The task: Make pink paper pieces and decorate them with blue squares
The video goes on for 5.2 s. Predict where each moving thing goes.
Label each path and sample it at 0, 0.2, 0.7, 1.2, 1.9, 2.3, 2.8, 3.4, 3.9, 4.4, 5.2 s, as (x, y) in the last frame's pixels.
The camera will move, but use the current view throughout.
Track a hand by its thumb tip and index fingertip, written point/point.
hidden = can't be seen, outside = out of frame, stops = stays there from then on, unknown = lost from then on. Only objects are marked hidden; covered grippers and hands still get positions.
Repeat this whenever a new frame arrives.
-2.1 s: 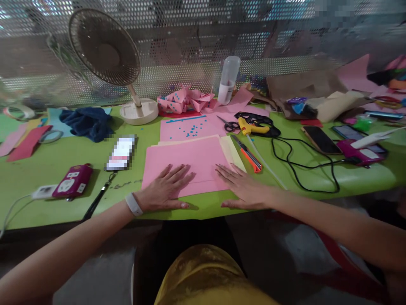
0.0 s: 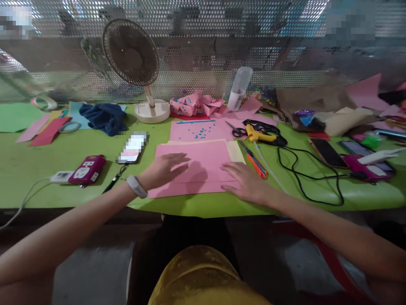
folded pink paper sheet: (192, 166) (192, 163) (193, 162) (193, 159) (194, 158) (195, 156) (197, 155) (194, 157) stops
orange and black utility knife: (255, 161) (255, 161) (255, 161) (252, 157) (243, 144) (238, 145) (238, 151) (239, 160) (241, 166) (243, 167) (240, 171)
left hand: (186, 167)/(187, 162) (204, 191)/(206, 168) (204, 197)/(208, 169) (189, 185)/(192, 161) (200, 168)/(191, 145) (201, 168)/(192, 143) (201, 168)/(194, 144) (202, 170)/(205, 155) stops
right hand: (222, 186)/(220, 171) (209, 179)/(219, 184) (224, 183)/(239, 188) (247, 159)/(256, 158) (245, 150)/(243, 146) (243, 150)/(239, 144) (241, 155)/(236, 151) (242, 162)/(237, 161) (245, 169)/(239, 165) (246, 171)/(239, 166) (242, 174)/(233, 168)

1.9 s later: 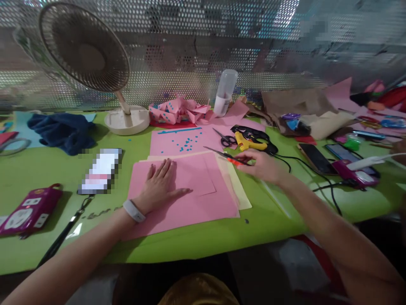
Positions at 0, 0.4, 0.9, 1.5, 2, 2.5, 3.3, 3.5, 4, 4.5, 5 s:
orange and black utility knife: (235, 158) (229, 159) (230, 165) (232, 177) (234, 184) (237, 187) (234, 192) (232, 192) (226, 190) (226, 189) (223, 191)
left hand: (188, 191)/(176, 161) (189, 192)/(177, 160) (188, 191)/(179, 161) (190, 195)/(193, 174) stops
right hand: (238, 166)/(234, 160) (235, 164)/(230, 157) (233, 170)/(227, 165) (235, 180)/(229, 178) (239, 189)/(232, 182) (241, 192)/(232, 184) (236, 197)/(226, 188) (235, 197)/(224, 188) (230, 195)/(220, 185) (228, 193)/(220, 184) (227, 195)/(218, 186)

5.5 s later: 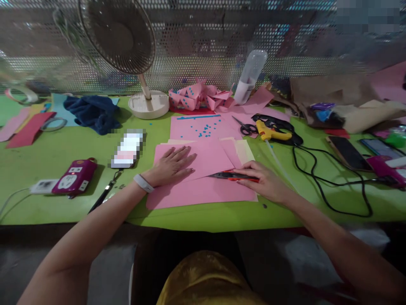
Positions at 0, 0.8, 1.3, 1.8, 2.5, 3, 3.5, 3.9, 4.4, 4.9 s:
folded pink paper sheet: (197, 160) (196, 161) (196, 162) (197, 162) (197, 162) (197, 162) (196, 162) (194, 163) (198, 166) (198, 171)
orange and black utility knife: (236, 176) (224, 179) (216, 181) (211, 183) (208, 184) (205, 184) (195, 185) (241, 167) (271, 165) (271, 165)
left hand: (191, 171)/(196, 155) (192, 172)/(196, 155) (192, 172)/(196, 155) (191, 172)/(196, 155) (184, 165)/(191, 152) (183, 167)/(190, 154) (183, 166)/(189, 154) (182, 167)/(190, 155) (178, 165)/(190, 156) (197, 193)/(206, 171)
right hand: (240, 181)/(231, 173) (229, 183)/(221, 175) (222, 184)/(214, 176) (219, 186)/(210, 178) (216, 187)/(207, 179) (212, 186)/(203, 179) (207, 188)/(199, 181) (244, 174)/(239, 165) (224, 193)/(219, 164) (220, 184)/(213, 174)

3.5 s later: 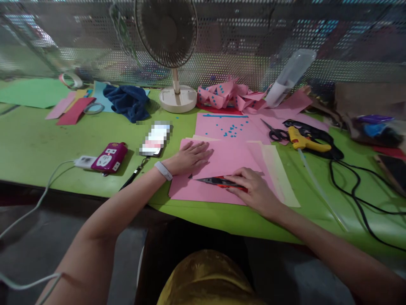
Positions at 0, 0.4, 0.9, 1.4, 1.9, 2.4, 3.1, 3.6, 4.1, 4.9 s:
folded pink paper sheet: (219, 160) (218, 161) (223, 164) (223, 169) (227, 166) (231, 165) (228, 156) (232, 150) (217, 136) (224, 155)
orange and black utility knife: (222, 182) (274, 172) (311, 176) stops
left hand: (207, 162)/(213, 151) (205, 163)/(214, 152) (202, 160)/(215, 153) (221, 191)/(231, 171) (220, 175)/(227, 166) (225, 168)/(219, 173) (220, 158)/(216, 163) (208, 147)/(232, 155) (202, 146)/(206, 147) (216, 151)/(217, 126)
right hand: (230, 188)/(222, 179) (275, 180)/(269, 170) (248, 196)/(245, 166) (244, 186)/(238, 174) (248, 179)/(242, 180) (237, 157)/(242, 155) (243, 154)/(242, 161) (262, 160)/(248, 158) (249, 157)/(246, 159) (242, 163)/(243, 167)

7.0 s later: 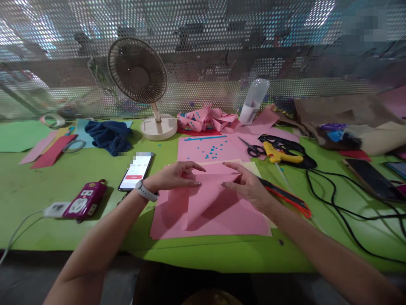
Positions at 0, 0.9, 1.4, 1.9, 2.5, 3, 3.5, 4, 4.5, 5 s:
folded pink paper sheet: (204, 191) (206, 193) (204, 195) (206, 194) (206, 194) (204, 196) (206, 195) (207, 194) (200, 198) (197, 198)
left hand: (201, 185)/(205, 172) (201, 185)/(204, 172) (201, 186)/(205, 173) (200, 186)/(204, 174) (200, 187)/(203, 177) (199, 188)/(202, 177) (200, 188)/(199, 181) (200, 188)/(197, 185) (198, 190)/(192, 188) (197, 189)/(193, 184)
right hand: (222, 184)/(223, 164) (226, 177)/(228, 182) (224, 178)/(228, 184) (227, 175)/(229, 183) (231, 171)/(230, 182) (228, 173)/(230, 185) (229, 172)/(230, 184) (232, 170)/(232, 184) (224, 179)/(228, 183) (223, 185)/(231, 188)

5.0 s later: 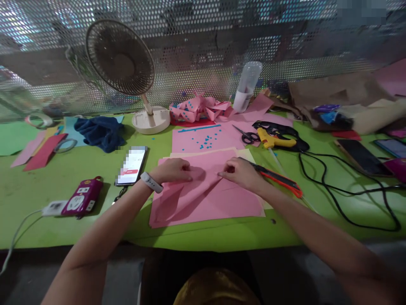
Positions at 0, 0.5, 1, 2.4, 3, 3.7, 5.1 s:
folded pink paper sheet: (193, 188) (196, 189) (195, 190) (196, 189) (192, 190) (194, 187) (210, 175)
left hand: (193, 179)/(188, 175) (201, 180)/(215, 174) (203, 181)/(216, 178) (188, 204)/(216, 190) (171, 219)/(192, 214) (170, 221)/(188, 215) (199, 163)/(200, 160)
right hand: (218, 173)/(226, 176) (222, 173)/(224, 170) (226, 171)/(224, 168) (217, 207)/(213, 170) (217, 203)/(214, 170) (221, 196)/(218, 171) (223, 190)/(227, 191)

